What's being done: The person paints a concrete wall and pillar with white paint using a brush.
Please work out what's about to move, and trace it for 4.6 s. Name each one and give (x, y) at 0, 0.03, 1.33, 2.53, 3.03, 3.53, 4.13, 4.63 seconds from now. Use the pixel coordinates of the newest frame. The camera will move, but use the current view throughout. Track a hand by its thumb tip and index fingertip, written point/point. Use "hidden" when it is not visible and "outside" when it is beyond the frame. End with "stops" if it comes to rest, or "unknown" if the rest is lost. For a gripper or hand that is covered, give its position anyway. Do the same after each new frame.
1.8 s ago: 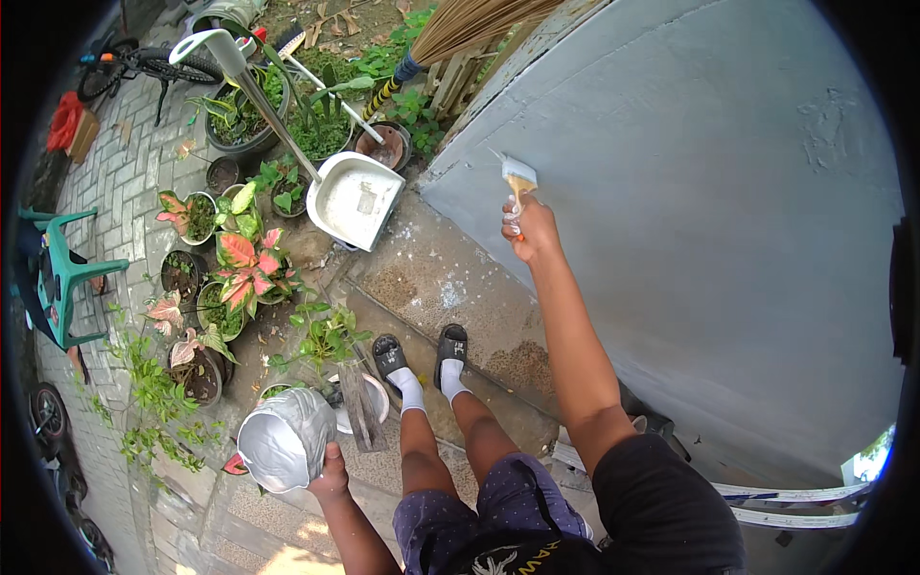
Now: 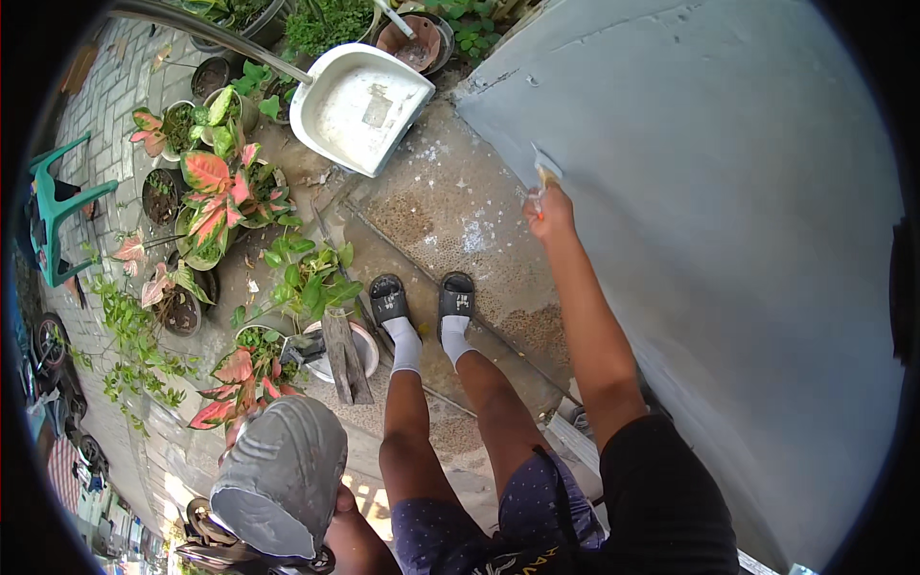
paintbrush with orange-tipped wooden handle: (546, 175) (564, 179) (698, 246) (541, 180) (597, 365) (628, 469) outside outside
paint-covered cut plastic container: (280, 477) (291, 471) (265, 443) (264, 459) outside outside outside outside
left hand: (312, 419)/(248, 389) (335, 449)/(265, 417) (345, 461)/(278, 421) (351, 465)/(275, 423) outside outside outside outside
right hand: (556, 176)/(543, 183) (566, 183)/(551, 190) (680, 252)/(657, 250) (539, 189)/(525, 199) (577, 379)/(574, 378) (628, 479)/(635, 474) outside outside

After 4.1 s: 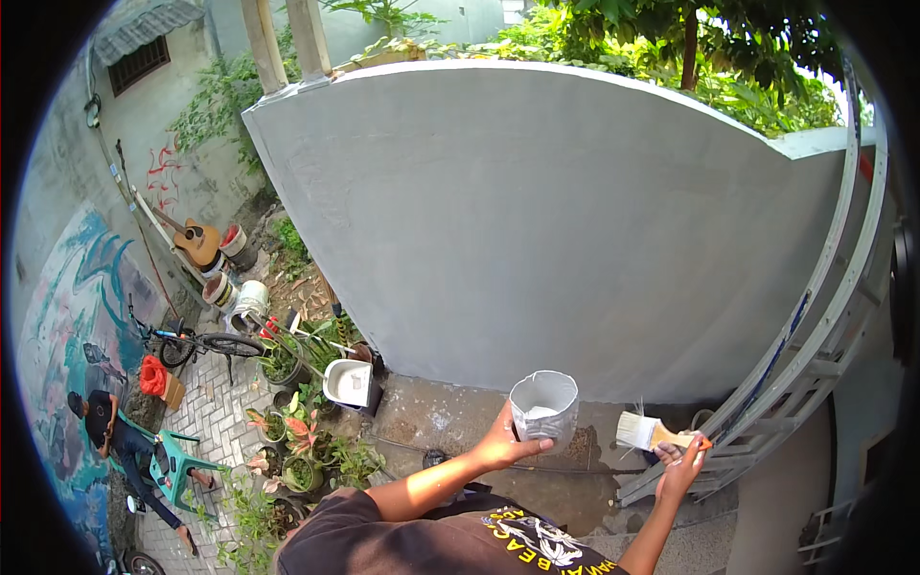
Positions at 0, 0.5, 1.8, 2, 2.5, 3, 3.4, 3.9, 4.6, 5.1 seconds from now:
paintbrush with orange-tipped wooden handle: (660, 436) (735, 383) (396, 63) (401, 64) (380, 72) (344, 114) (321, 122) (364, 184) (371, 148) (377, 39)
paint-covered cut plastic container: (545, 410) (547, 393) (343, 252) (340, 256) (327, 256) (329, 248) (359, 224) (392, 217) (394, 215) (372, 219)
left hand: (549, 442)/(537, 389) (548, 438)/(535, 360) (345, 276)/(341, 237) (342, 280)/(339, 240) (330, 280)/(327, 241) (332, 272)/(329, 236) (355, 250)/(357, 212) (394, 246)/(389, 200) (402, 238)/(386, 201) (381, 242)/(365, 210)
right hand: (699, 438)/(693, 430) (821, 411)/(800, 379) (359, 68)/(368, 69) (363, 71)/(372, 72) (351, 78)/(363, 78) (333, 94)/(356, 102) (310, 81)/(341, 96) (358, 212)/(360, 195) (377, 164)/(384, 147) (399, 15)/(400, 19)

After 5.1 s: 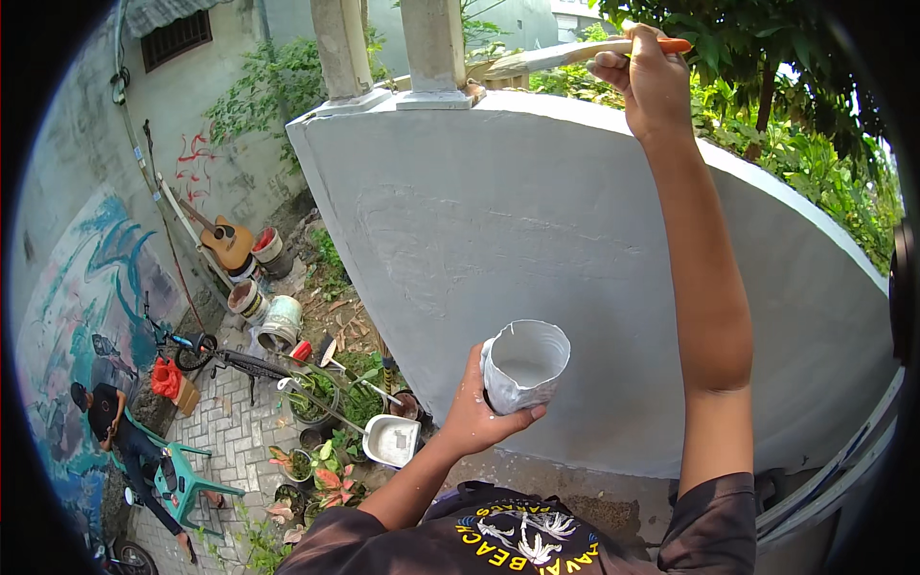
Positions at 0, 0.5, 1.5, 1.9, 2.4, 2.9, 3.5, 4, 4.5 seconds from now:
paintbrush with orange-tipped wooden handle: (575, 53) (568, 49) (551, 43) (545, 62) (549, 42) (535, 60) (537, 59) (579, 51) (604, 47)
paint-covered cut plastic container: (525, 365) (483, 357) (493, 352) (489, 359) (487, 359) (491, 356) (484, 355) (474, 362) (462, 365)
left hand: (541, 411)/(510, 343) (497, 400)/(470, 338) (503, 398)/(479, 332) (503, 404)/(475, 338) (502, 403)/(473, 339) (506, 399)/(477, 335) (502, 398)/(473, 334) (490, 405)/(462, 341) (474, 405)/(452, 345)
right hand: (632, 29)/(622, 34) (596, 17)/(590, 27) (570, 6)/(571, 21) (571, 8)/(569, 29) (580, 1)/(576, 19) (557, 1)/(561, 19) (555, 2)/(561, 17) outside outside/(595, 8)

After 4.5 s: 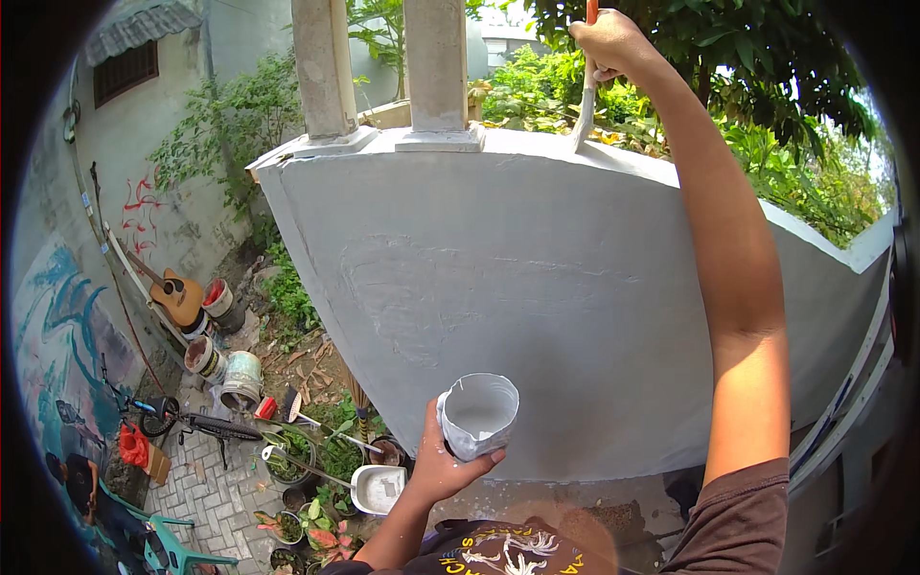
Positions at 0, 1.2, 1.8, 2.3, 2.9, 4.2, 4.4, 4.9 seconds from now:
paintbrush with orange-tipped wooden handle: (589, 82) (530, 66) (539, 98) (624, 96) (525, 82) (624, 94) (552, 79) (649, 111)
paint-covered cut plastic container: (479, 415) (468, 398) (447, 393) (454, 397) (460, 396) (443, 396) (440, 396) (449, 405)
left hand: (501, 453)/(463, 397) (484, 437)/(456, 381) (466, 434)/(436, 378) (472, 438)/(444, 380) (475, 437)/(447, 383) (462, 437)/(433, 380) (460, 437)/(430, 380) (469, 446)/(440, 390)
right hand: (569, 24)/(581, 42) (546, 28)/(550, 50) (508, 55)/(528, 67) (608, 53)/(621, 70) (526, 43)/(533, 61) (591, 33)/(614, 53) (532, 15)/(550, 27) (620, 59)/(637, 69)

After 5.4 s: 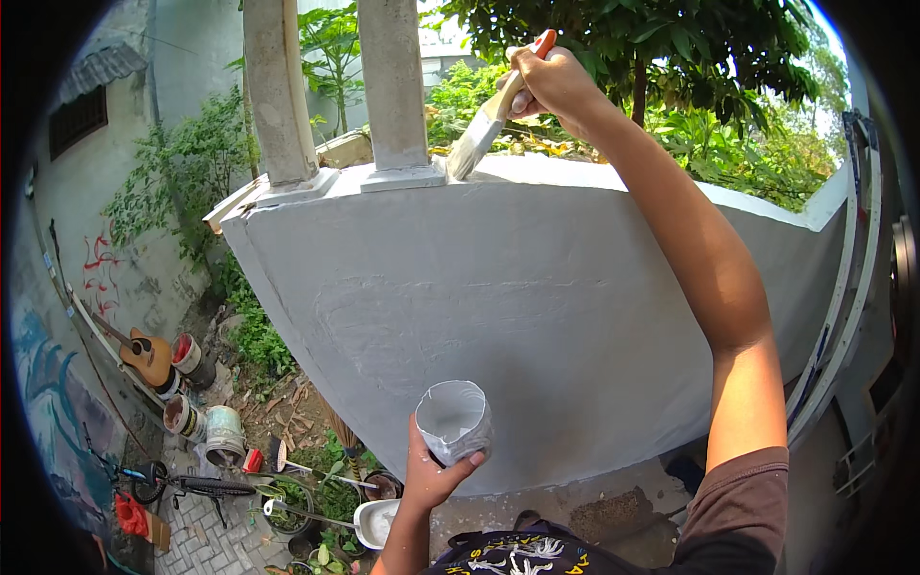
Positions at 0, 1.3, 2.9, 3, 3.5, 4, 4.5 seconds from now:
paintbrush with orange-tipped wooden handle: (500, 106) (572, 433) (263, 194) (257, 172) (223, 131) (250, 142) (248, 142)
paint-covered cut plastic container: (454, 421) (515, 430) (357, 395) (352, 395) (325, 394) (318, 389) (315, 385)
left hand: (482, 454)/(441, 408) (553, 457)/(499, 410) (377, 431)/(332, 383) (373, 430)/(331, 382) (343, 425)/(313, 379) (333, 419)/(305, 374) (330, 416)/(304, 371)
right hand: (513, 50)/(508, 74) (627, 464)/(611, 463) (273, 210)/(288, 176) (257, 140)/(278, 120) (197, 93)/(224, 92) (221, 116)/(246, 109) (224, 115)/(244, 107)

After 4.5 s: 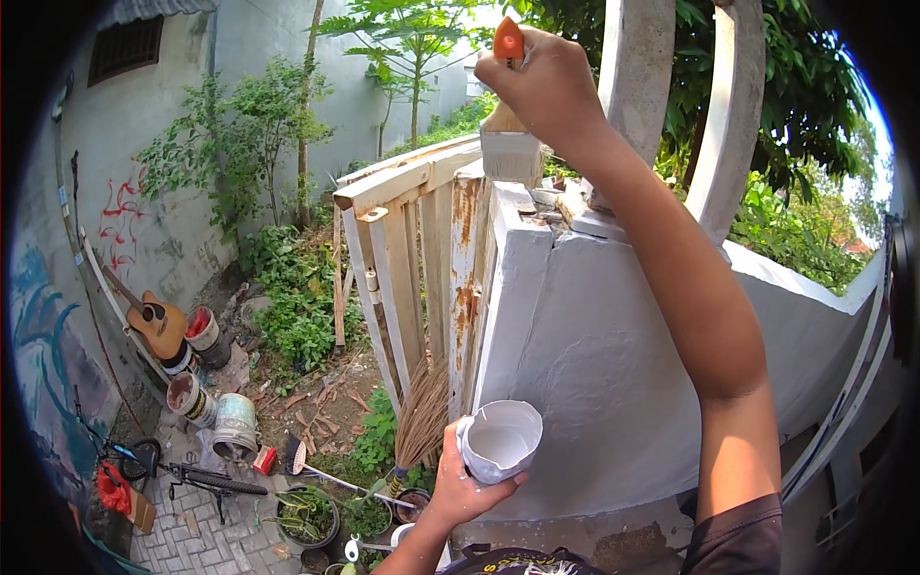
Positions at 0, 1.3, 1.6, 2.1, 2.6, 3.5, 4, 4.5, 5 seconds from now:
paintbrush with orange-tipped wooden handle: (507, 118) (553, 129) (567, 188) (554, 194) (547, 193) (572, 166) (548, 162) (559, 162) (552, 193)
paint-covered cut plastic container: (499, 440) (516, 446) (500, 451) (497, 461) (485, 472) (485, 474) (489, 467) (494, 457) (526, 460)
left hand: (522, 474)/(478, 422) (536, 482)/(495, 423) (525, 486)/(482, 430) (524, 495)/(477, 442) (516, 505)/(464, 452) (518, 506)/(465, 454) (518, 500)/(469, 451) (521, 488)/(473, 440) (552, 492)/(508, 444)
right hand: (487, 62)/(507, 67) (527, 61)/(550, 67) (553, 113)/(577, 110) (538, 113)/(560, 113) (540, 122)/(562, 119) (577, 90)/(588, 96) (538, 94)/(553, 95) (519, 83)/(545, 86) (470, 84)/(494, 82)

